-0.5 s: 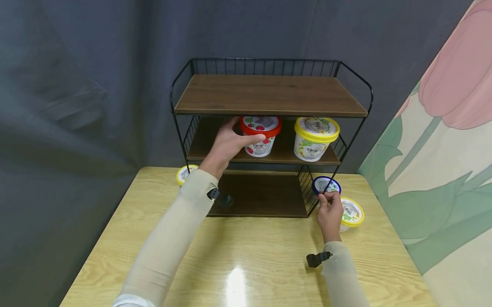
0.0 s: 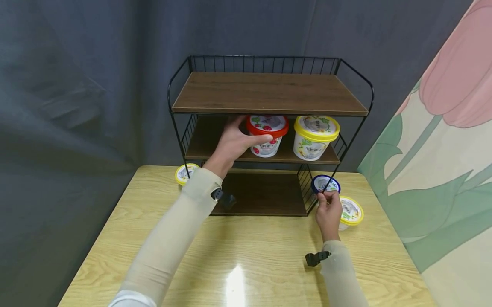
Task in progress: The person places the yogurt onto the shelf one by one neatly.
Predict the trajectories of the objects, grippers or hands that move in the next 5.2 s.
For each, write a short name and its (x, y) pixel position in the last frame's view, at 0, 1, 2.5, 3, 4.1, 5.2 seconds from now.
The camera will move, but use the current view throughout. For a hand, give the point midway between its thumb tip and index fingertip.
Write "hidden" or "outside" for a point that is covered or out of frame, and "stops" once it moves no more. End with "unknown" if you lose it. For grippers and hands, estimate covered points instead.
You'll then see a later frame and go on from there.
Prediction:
white yogurt tub with yellow lid: (187, 177) (187, 177) (187, 177) (187, 177) (189, 177) (187, 193)
left hand: (263, 124) (245, 125) (199, 230) (193, 212) (188, 182) (186, 191)

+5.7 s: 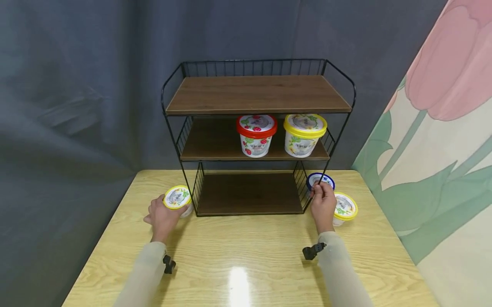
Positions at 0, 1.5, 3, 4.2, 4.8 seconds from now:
left hand: (181, 201) (179, 200) (171, 203) (178, 205) (175, 207)

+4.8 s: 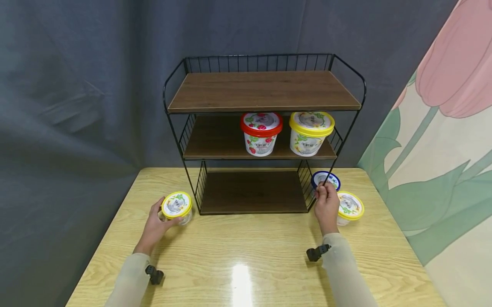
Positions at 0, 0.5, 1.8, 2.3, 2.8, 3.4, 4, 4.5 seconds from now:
white yogurt tub with yellow lid: (178, 208) (177, 209) (186, 194) (188, 175) (196, 154) (205, 140) (211, 136) (210, 134)
left hand: (177, 206) (178, 206) (186, 193) (185, 175) (194, 152) (204, 134) (209, 127) (208, 126)

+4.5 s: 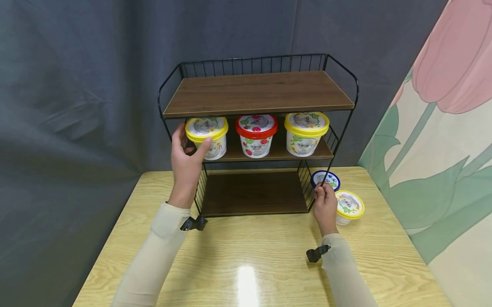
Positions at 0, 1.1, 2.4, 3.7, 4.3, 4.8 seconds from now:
left hand: (203, 129) (179, 167) (200, 192) stops
right hand: (323, 188) (323, 187) (323, 187) (323, 194) (358, 211) (358, 218)

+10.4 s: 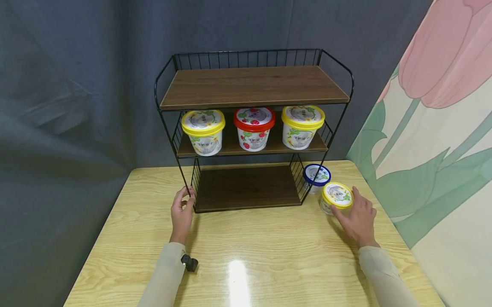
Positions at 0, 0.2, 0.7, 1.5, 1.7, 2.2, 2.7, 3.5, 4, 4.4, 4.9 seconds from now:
white yogurt tub with yellow lid: (337, 198) (337, 198) (337, 198) (337, 198) (335, 200) (329, 207) (314, 212) (284, 208) (267, 197) (253, 192) (233, 190)
right hand: (348, 197) (348, 197) (351, 197) (347, 197) (344, 198) (339, 205) (323, 213) (293, 208) (277, 195) (261, 190) (241, 188)

